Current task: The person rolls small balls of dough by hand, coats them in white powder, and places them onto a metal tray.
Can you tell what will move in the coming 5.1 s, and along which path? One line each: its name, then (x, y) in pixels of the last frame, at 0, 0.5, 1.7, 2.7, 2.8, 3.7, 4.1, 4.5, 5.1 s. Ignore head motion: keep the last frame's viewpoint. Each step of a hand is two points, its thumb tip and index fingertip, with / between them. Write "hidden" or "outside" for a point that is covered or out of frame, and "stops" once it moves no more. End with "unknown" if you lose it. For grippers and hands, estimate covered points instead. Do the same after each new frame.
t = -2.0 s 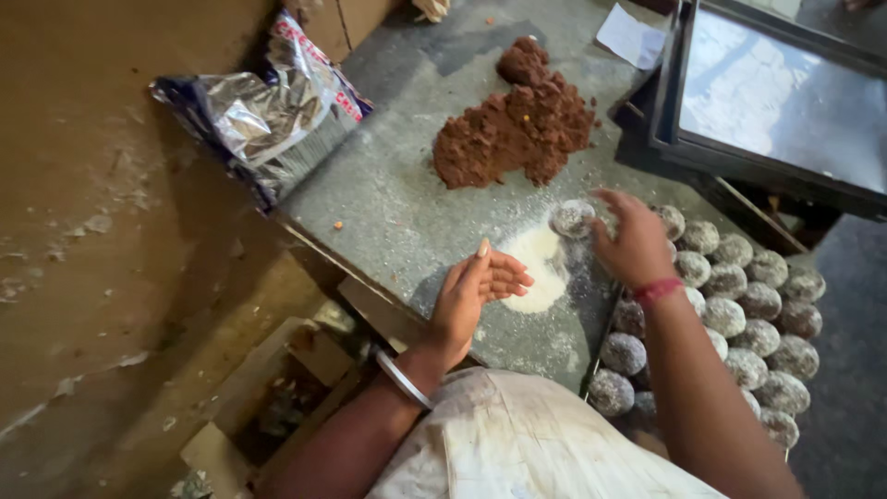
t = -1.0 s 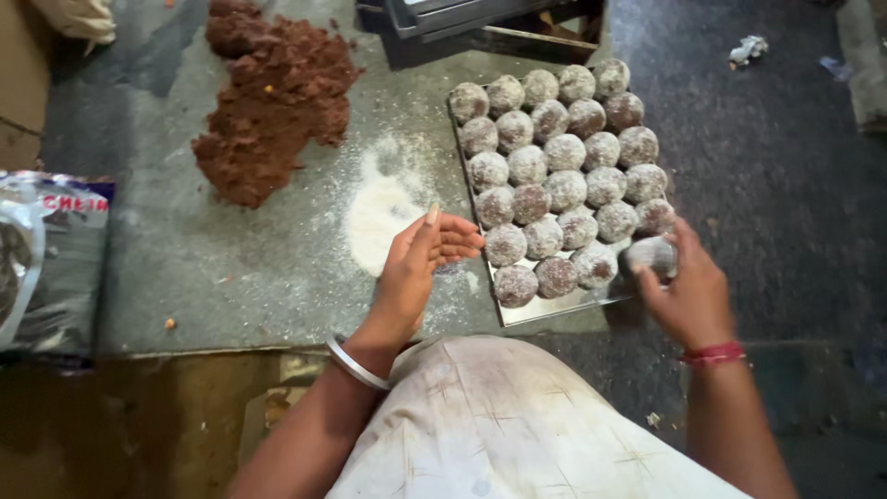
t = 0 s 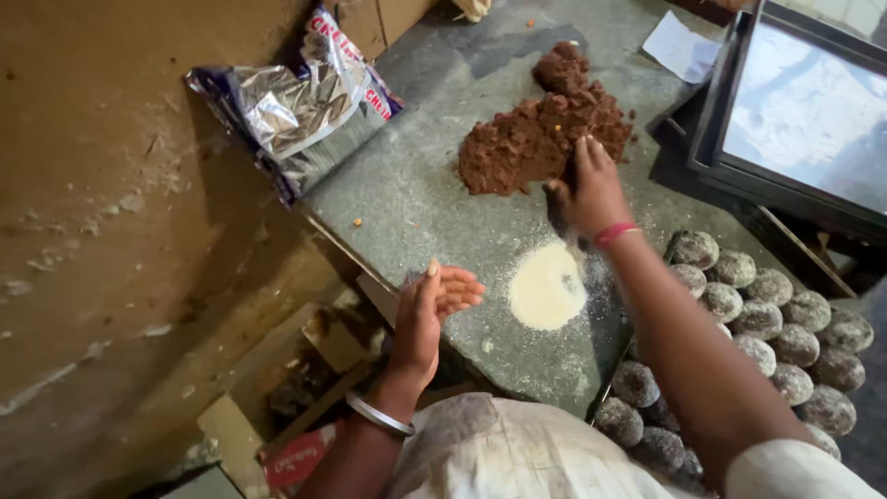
round brown dough ball: hidden hidden (606, 171) (497, 262) (484, 273) (475, 277) (479, 280) (481, 283) (490, 298)
left hand: (430, 264)/(470, 279) (450, 261)/(488, 281) (439, 254)/(490, 275) (464, 239)/(513, 230) (462, 241)/(513, 235) (455, 242)/(488, 241) (460, 243)/(495, 244) (460, 246)/(498, 243) (469, 250)/(512, 253)
right hand: (548, 179)/(580, 128) (547, 183)/(552, 172) (620, 155)/(610, 136) (469, 278)/(473, 270) (472, 282)/(476, 263) (593, 160)/(595, 156) (587, 153)/(585, 143) (578, 213)/(561, 201) (535, 277)/(526, 252)

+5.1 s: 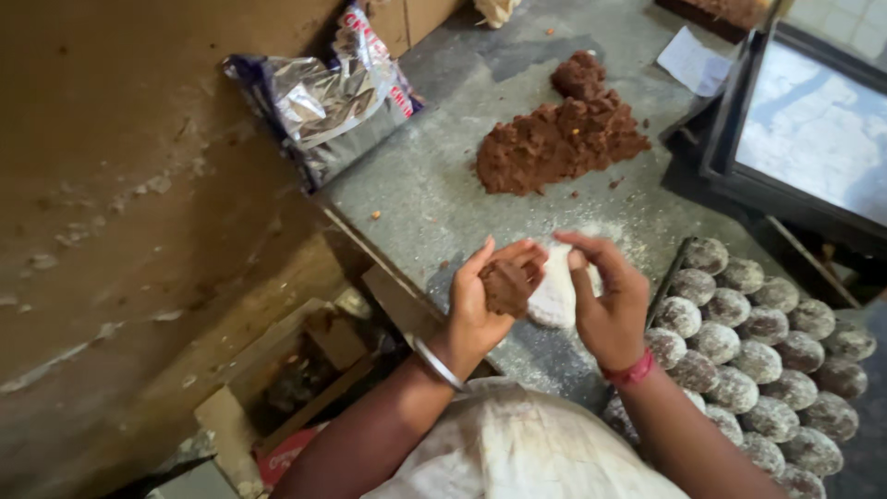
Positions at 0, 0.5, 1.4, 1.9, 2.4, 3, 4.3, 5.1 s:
round brown dough ball: (504, 287) (496, 278) hidden hidden hidden hidden (455, 313) (488, 322)
left hand: (486, 238)/(529, 244) (471, 242)/(512, 241) (284, 271)/(283, 242) (331, 270)/(320, 239) (380, 257)/(368, 227) (383, 246)/(377, 223) (427, 206)/(474, 147) (443, 298)/(526, 248)
right hand: (554, 266)/(546, 241) (496, 289)/(492, 262) (378, 287)/(360, 253) (389, 252)/(372, 215) (553, 178)/(595, 139) (614, 162)/(640, 121) (446, 376)/(450, 261) (560, 274)/(600, 166)

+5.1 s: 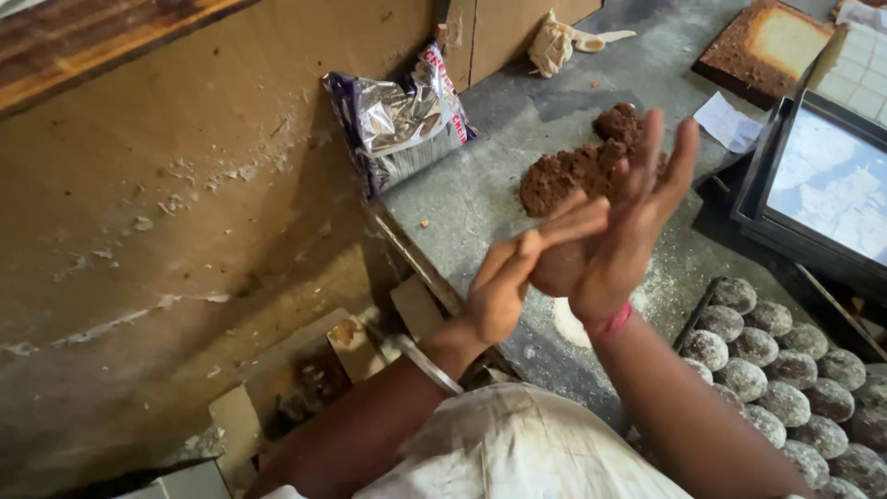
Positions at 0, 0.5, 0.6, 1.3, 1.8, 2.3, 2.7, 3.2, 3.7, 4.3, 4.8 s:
round brown dough ball: (560, 266) (532, 276) (525, 263) (557, 262) (566, 285) (572, 272) (565, 277) (570, 309) (627, 248) (628, 301) (654, 295)
left hand: (531, 234)/(595, 211) (520, 209)/(527, 141) (510, 213)/(504, 150) (525, 215)/(581, 177) (551, 212)/(578, 156) (500, 239)/(602, 186) (477, 228)/(555, 122) (560, 251)/(592, 144) (461, 248)/(555, 142) (546, 246)/(563, 216) (554, 250)/(571, 236)
right hand: (630, 223)/(667, 142) (548, 248)/(545, 193) (534, 263)/(517, 221) (587, 227)/(632, 175) (631, 239)/(716, 140) (623, 261)/(687, 170) (610, 294)/(653, 173) (588, 389)/(621, 317) (691, 210)/(648, 185) (634, 271)/(629, 257) (666, 291)/(656, 269)

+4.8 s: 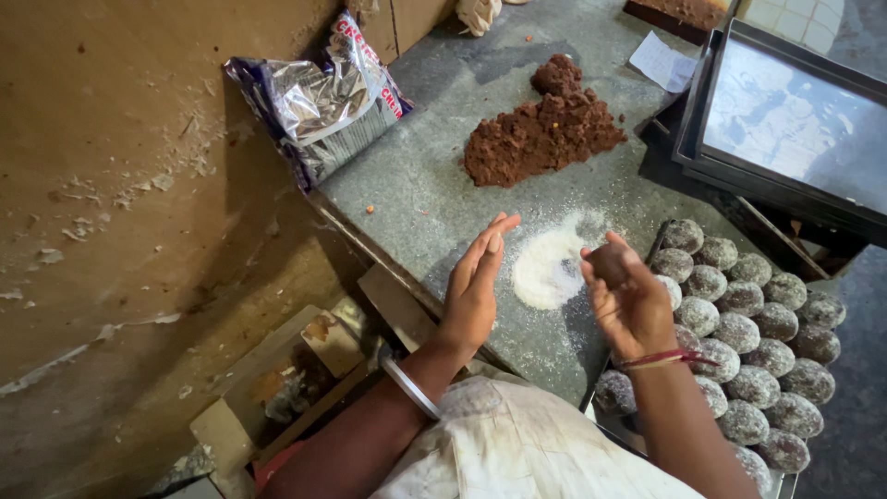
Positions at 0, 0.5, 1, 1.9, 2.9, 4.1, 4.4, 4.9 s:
round brown dough ball: (608, 263) (594, 256) (529, 275) (578, 229) (543, 243) (535, 265) (568, 260) (580, 257)
left hand: (495, 238)/(515, 218) (480, 240)/(507, 226) (475, 242)/(502, 229) (451, 247)/(476, 232) (476, 239)/(500, 225) (459, 249)/(479, 233) (458, 247)/(479, 234) (462, 238)/(484, 227)
right hand: (618, 259)/(608, 237) (617, 234)/(595, 240) (528, 301)/(526, 257) (581, 221)/(590, 204) (533, 281)/(535, 238) (533, 292)/(519, 258) (574, 282)/(585, 257) (605, 258)/(616, 261)

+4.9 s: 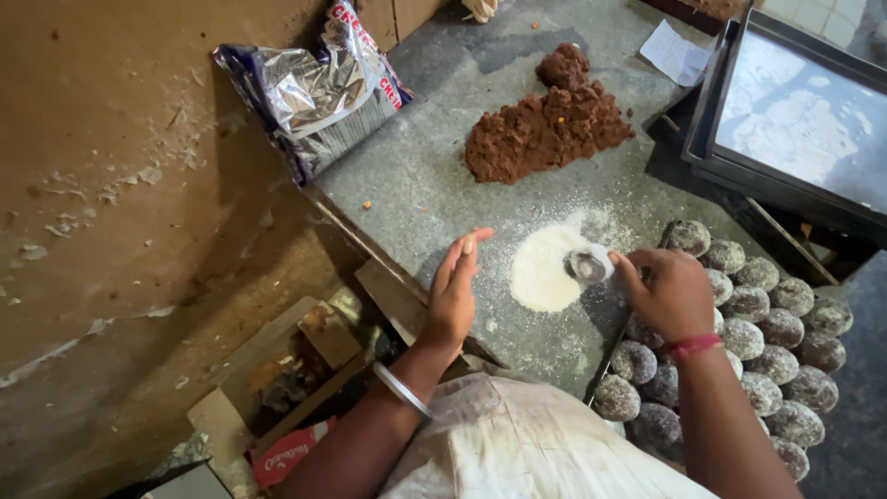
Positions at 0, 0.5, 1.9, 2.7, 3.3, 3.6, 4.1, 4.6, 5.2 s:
round brown dough ball: (589, 263) (642, 218) (812, 433) outside outside outside hidden hidden hidden
left hand: (467, 242)/(490, 229) (476, 243)/(499, 229) (582, 285)/(603, 298) (590, 289)/(612, 306) (577, 284)/(599, 301) (548, 281)/(572, 295) (520, 280)/(551, 288) (528, 207)/(556, 217) (546, 174)/(572, 190)
right hand: (614, 264)/(626, 267) (626, 239)/(649, 205) (765, 432)/(831, 403) outside outside/(845, 484) (714, 371)/(737, 378) (573, 144)/(589, 116) (570, 133)/(576, 107) (583, 159)/(582, 138)

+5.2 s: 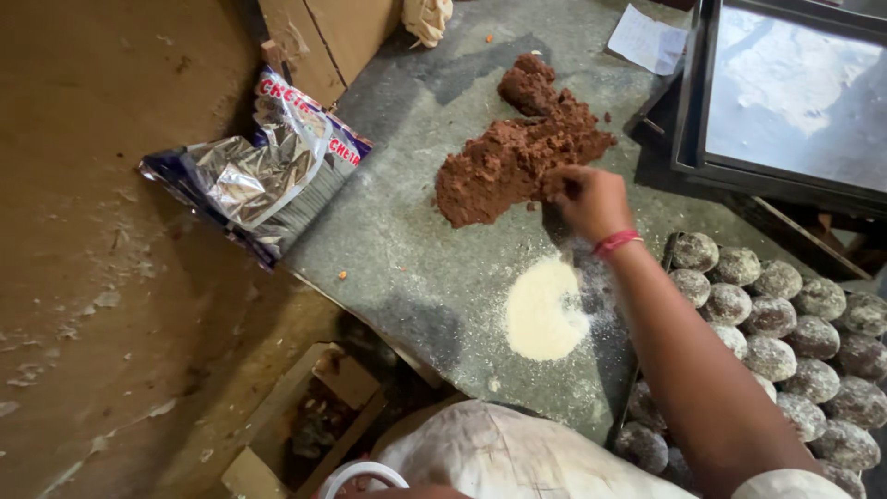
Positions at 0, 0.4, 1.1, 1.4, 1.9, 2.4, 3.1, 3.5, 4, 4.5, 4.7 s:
rough brown dough lump: hidden (581, 191) (589, 194) (587, 177) (569, 167) (570, 243) (447, 331) (450, 331) (424, 339) hidden hidden
left hand: (490, 322)/(530, 311) (481, 317)/(526, 309) (476, 343)/(540, 348) (475, 307)/(529, 313) (468, 317)/(522, 321) (476, 313)/(509, 316) (418, 301)/(458, 304) (423, 301)/(464, 304) (393, 311)/(432, 310) (401, 300)/(444, 302) (412, 309)/(449, 322)
right hand: (556, 198)/(551, 175) (583, 186)/(588, 168) (603, 179)/(584, 166) (597, 148)/(594, 137) (578, 158)/(577, 140) (592, 215)/(567, 206) (542, 213)/(538, 202) (539, 175)/(537, 151) (569, 128)/(560, 117) (428, 394)/(393, 361) (443, 419)/(403, 380)

